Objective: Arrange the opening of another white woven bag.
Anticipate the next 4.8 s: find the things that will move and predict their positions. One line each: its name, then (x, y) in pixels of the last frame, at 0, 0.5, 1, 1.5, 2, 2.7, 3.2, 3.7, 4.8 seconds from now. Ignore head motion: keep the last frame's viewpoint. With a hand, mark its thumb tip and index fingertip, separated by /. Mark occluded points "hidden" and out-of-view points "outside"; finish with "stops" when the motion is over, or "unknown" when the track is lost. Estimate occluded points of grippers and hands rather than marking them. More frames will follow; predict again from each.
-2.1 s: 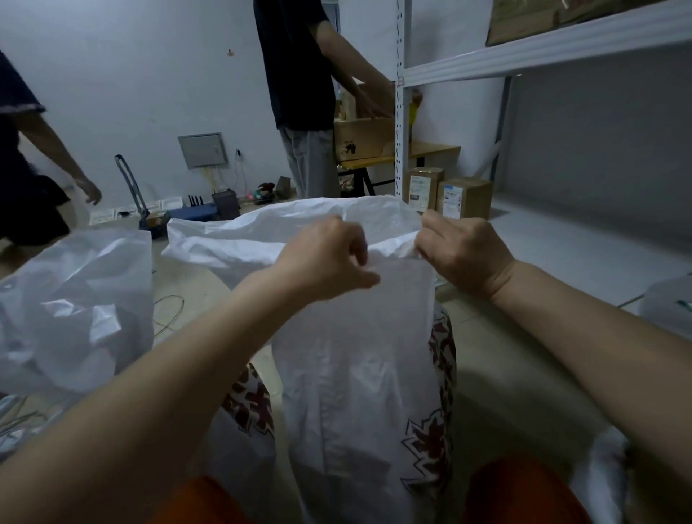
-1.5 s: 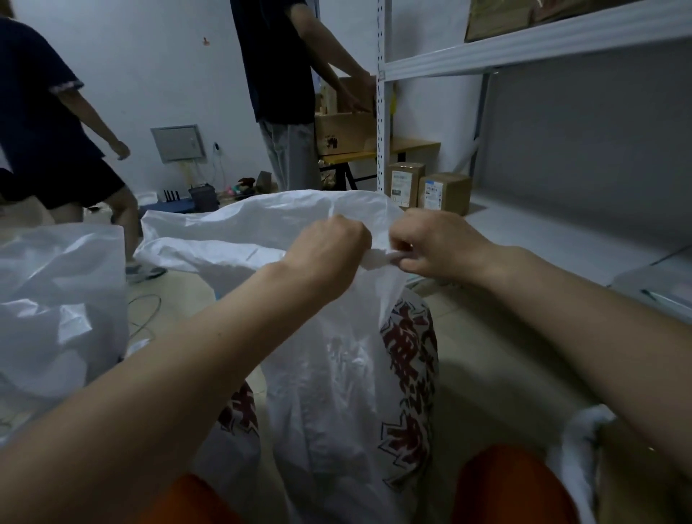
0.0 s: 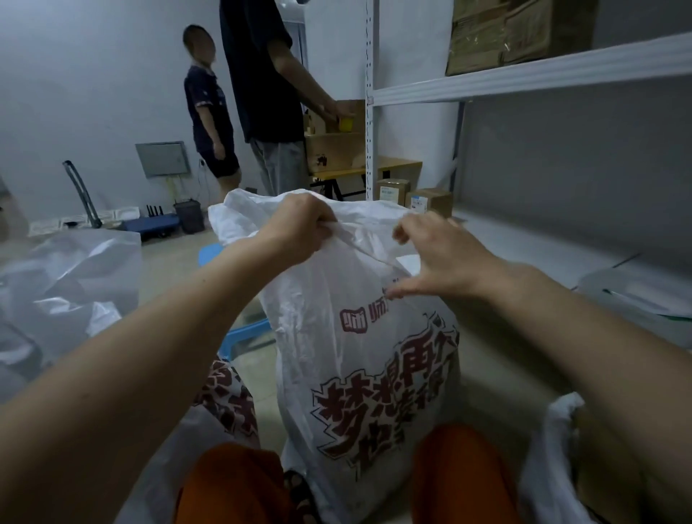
white woven bag with red lettering: (357, 340) (368, 326) (388, 318) (394, 315) (393, 320) (374, 325) (374, 325) (359, 321) (351, 330)
left hand: (322, 226)/(332, 228) (330, 241)/(326, 227) (413, 201)/(413, 207) (407, 233)/(413, 218) (401, 238)/(405, 232) (324, 257)/(334, 237) (373, 249)/(379, 256) (325, 252)/(327, 246) (374, 276)/(366, 246)
right hand: (385, 287)/(395, 240) (420, 203)/(430, 207) (433, 226)/(435, 203) (454, 228)/(464, 233) (436, 254)/(444, 229) (440, 240)/(439, 244) (422, 260)/(425, 243) (417, 244)/(417, 248) (417, 230)/(427, 228)

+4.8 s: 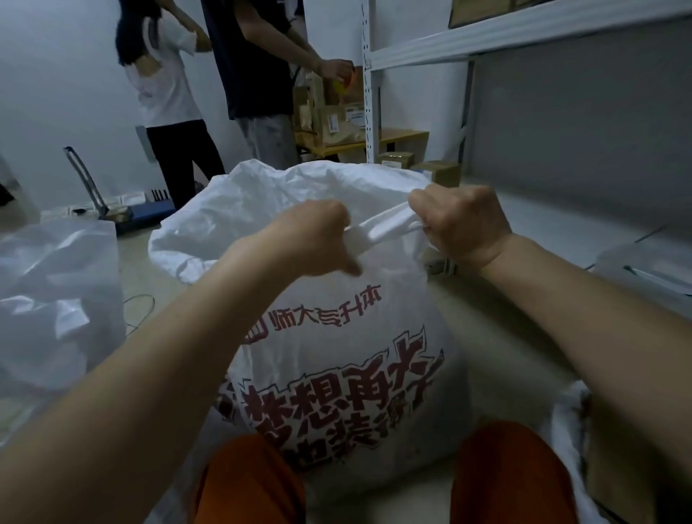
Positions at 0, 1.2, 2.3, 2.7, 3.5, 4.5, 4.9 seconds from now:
white woven bag with red lettering: (335, 324) (353, 332) (372, 325) (369, 314) (363, 301) (375, 254) (373, 264)
left hand: (359, 264)/(351, 229) (382, 245)/(394, 244) (429, 218)/(429, 226) (463, 183)/(456, 186) (409, 184)/(408, 187) (387, 199)/(393, 201) (374, 199)/(374, 205)
right hand: (409, 209)/(419, 207) (425, 245)/(437, 223) (489, 261)/(486, 268) (471, 212)/(467, 216) (454, 211)/(446, 217) (382, 208)/(399, 208) (428, 221)/(427, 235)

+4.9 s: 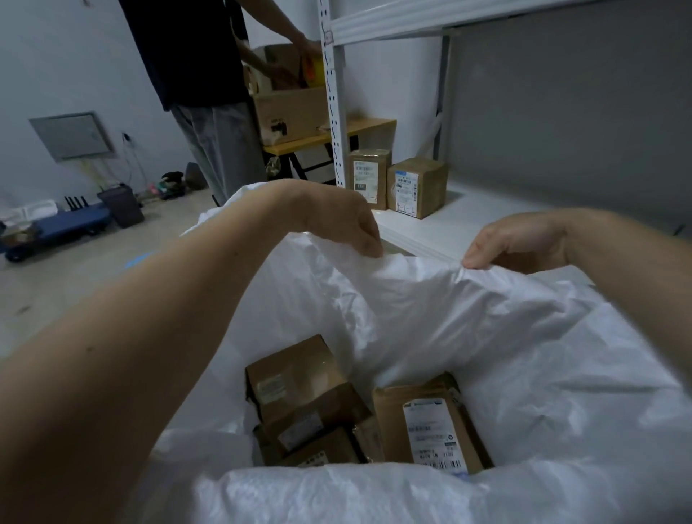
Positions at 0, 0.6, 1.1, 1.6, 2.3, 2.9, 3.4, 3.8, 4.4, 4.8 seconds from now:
white woven bag with red lettering: (389, 351) (408, 403) (421, 416) (422, 413) (420, 414) (398, 409) (388, 409) (385, 412) (382, 468) (393, 523)
left hand: (381, 249)/(378, 254) (395, 261)/(404, 265) (393, 266)/(396, 253) (387, 257)/(395, 263) (339, 280)/(353, 283) (301, 296)/(303, 299) (270, 298)/(261, 307) (276, 315)/(285, 325) (280, 350)/(297, 331) (228, 330)/(218, 298)
right hand: (467, 279)/(466, 300) (404, 303)/(439, 292) (483, 288)/(497, 306) (414, 265)/(405, 273) (381, 271)/(373, 281) (361, 275)/(324, 254) (346, 287)/(351, 298) (301, 295)/(302, 312) (230, 440)/(298, 388) (426, 384)/(404, 430)

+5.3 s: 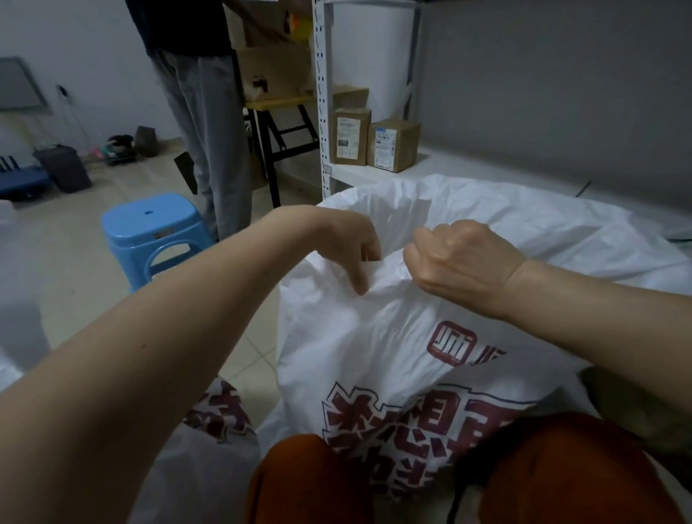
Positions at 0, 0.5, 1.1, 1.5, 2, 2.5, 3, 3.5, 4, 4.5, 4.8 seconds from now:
white woven bag with red lettering: (432, 335) (413, 349) (419, 347) (425, 365) (422, 346) (418, 348) (420, 354) (431, 361) (424, 347) (442, 351) (438, 352)
left hand: (364, 290)/(369, 279) (334, 265)/(338, 250) (337, 266)/(341, 269) (377, 316)/(390, 269) (335, 283)/(344, 280) (395, 292)/(391, 288) (356, 319)/(359, 301) (395, 307)/(402, 303) (388, 305)/(396, 290) (421, 353)/(411, 320) (439, 285)/(447, 279)
right hand: (458, 225)/(443, 265) (402, 266)/(390, 272) (400, 300)/(414, 263) (408, 292)/(411, 309) (467, 310)/(449, 301) (429, 296)/(419, 276) (480, 271)/(471, 292) (451, 333)/(447, 285) (495, 330)/(483, 279) (531, 251)/(532, 277) (504, 303)/(517, 289)

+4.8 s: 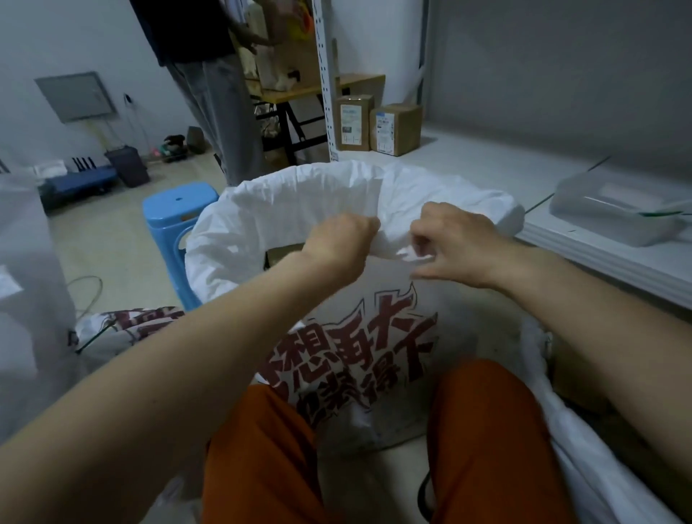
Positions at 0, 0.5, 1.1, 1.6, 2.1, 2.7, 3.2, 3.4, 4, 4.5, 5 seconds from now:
white woven bag with red lettering: (351, 303) (355, 299) (340, 304) (355, 320) (345, 306) (378, 316) (361, 313) (361, 320) (363, 325) (361, 320) (360, 316)
left hand: (357, 244)/(367, 240) (401, 260)/(392, 244) (380, 294)/(372, 261) (401, 295)/(401, 275) (399, 349)/(405, 321) (450, 200)/(438, 206) (429, 203)/(457, 197) (427, 197)/(434, 204) (415, 190)/(417, 182) (394, 201)/(385, 206) (359, 196)/(355, 202)
right hand: (415, 261)/(422, 247) (432, 230)/(425, 252) (426, 251)/(418, 258) (437, 261)/(446, 272) (442, 227)/(435, 223) (470, 215)/(460, 230) (448, 258)/(441, 246) (465, 254)/(461, 241) (443, 231)/(437, 227) (394, 216)/(402, 202) (405, 214)/(400, 218)

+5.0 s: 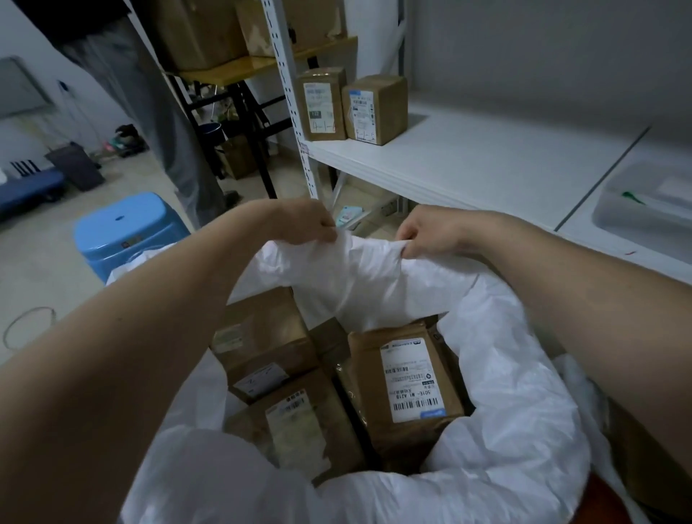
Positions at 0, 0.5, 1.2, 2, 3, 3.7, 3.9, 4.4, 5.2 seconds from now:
white woven bag with red lettering: (351, 416) (347, 395) (327, 395) (307, 412) (308, 431) (300, 448) (315, 451) (322, 461) (338, 466)
left hand: (335, 231)/(330, 236) (311, 220)/(297, 196) (260, 236)/(220, 244) (191, 266)/(194, 294) (216, 318)/(218, 250) (235, 364)/(263, 327) (237, 320)/(250, 317) (236, 367)/(233, 348) (269, 441)/(266, 385)
right hand: (402, 254)/(396, 261) (347, 252)/(351, 259) (273, 241)/(286, 254) (222, 257)/(225, 272) (228, 321)/(212, 310) (256, 347)/(264, 367) (229, 428)/(270, 333) (344, 394)/(326, 396) (372, 415)/(354, 422)

